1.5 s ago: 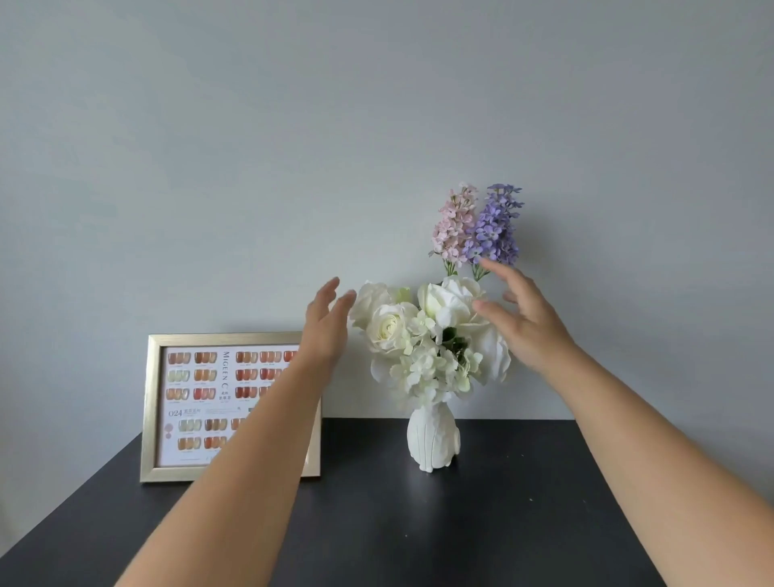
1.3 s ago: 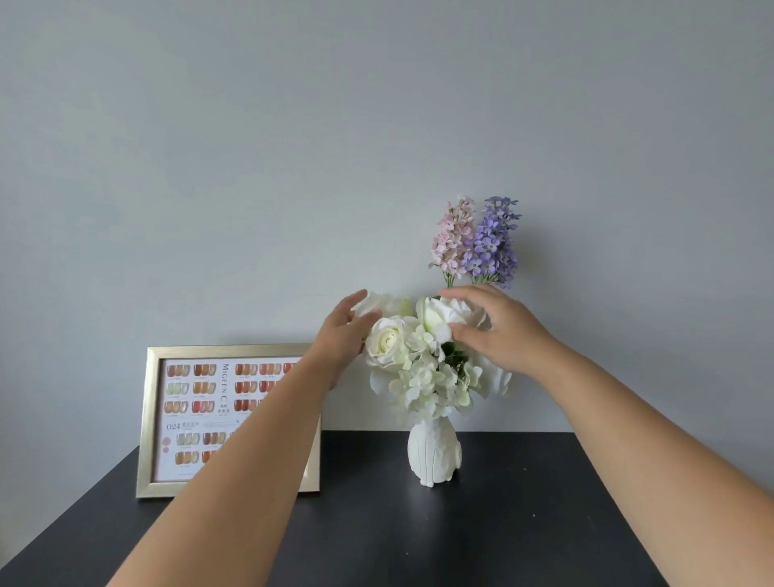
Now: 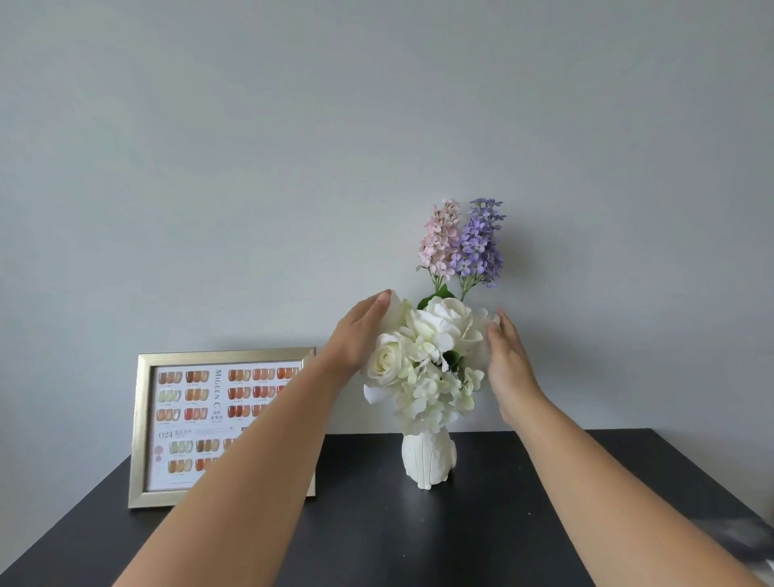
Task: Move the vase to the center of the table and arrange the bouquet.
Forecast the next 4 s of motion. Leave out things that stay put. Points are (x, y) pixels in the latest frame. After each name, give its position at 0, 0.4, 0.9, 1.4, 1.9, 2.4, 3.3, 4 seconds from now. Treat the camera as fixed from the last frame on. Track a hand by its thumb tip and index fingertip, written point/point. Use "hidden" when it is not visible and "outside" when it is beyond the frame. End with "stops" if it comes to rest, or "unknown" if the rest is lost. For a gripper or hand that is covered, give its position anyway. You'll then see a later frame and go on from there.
pink and purple lilac sprigs: (461, 242) (461, 242) (461, 242) (461, 242) (461, 242) (461, 242) (461, 242) (436, 246)
left hand: (386, 294)/(391, 292) (388, 303)/(398, 300) (319, 343)/(331, 331) (407, 364)/(390, 330) (407, 334)/(389, 302) (433, 392)/(434, 358) (443, 375)/(438, 343) (410, 355)/(423, 339)
right hand: (492, 323)/(498, 306) (466, 332)/(465, 313) (520, 362)/(514, 360) (470, 329)/(479, 308) (441, 353)/(432, 297) (420, 331)/(437, 307) (433, 276)/(449, 286) (453, 293)/(464, 303)

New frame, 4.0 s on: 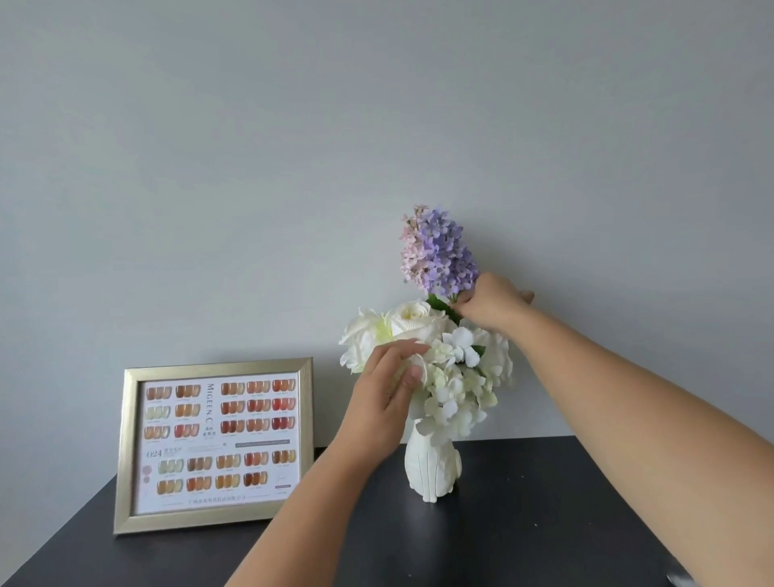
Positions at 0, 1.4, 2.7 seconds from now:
pink and purple lilac sprigs: (437, 252) (445, 271) (458, 264)
left hand: (414, 365)/(427, 348) (427, 371)/(442, 357) (358, 324)/(358, 310)
right hand: (454, 299)/(465, 310) (412, 277)/(435, 260) (508, 324)/(500, 322)

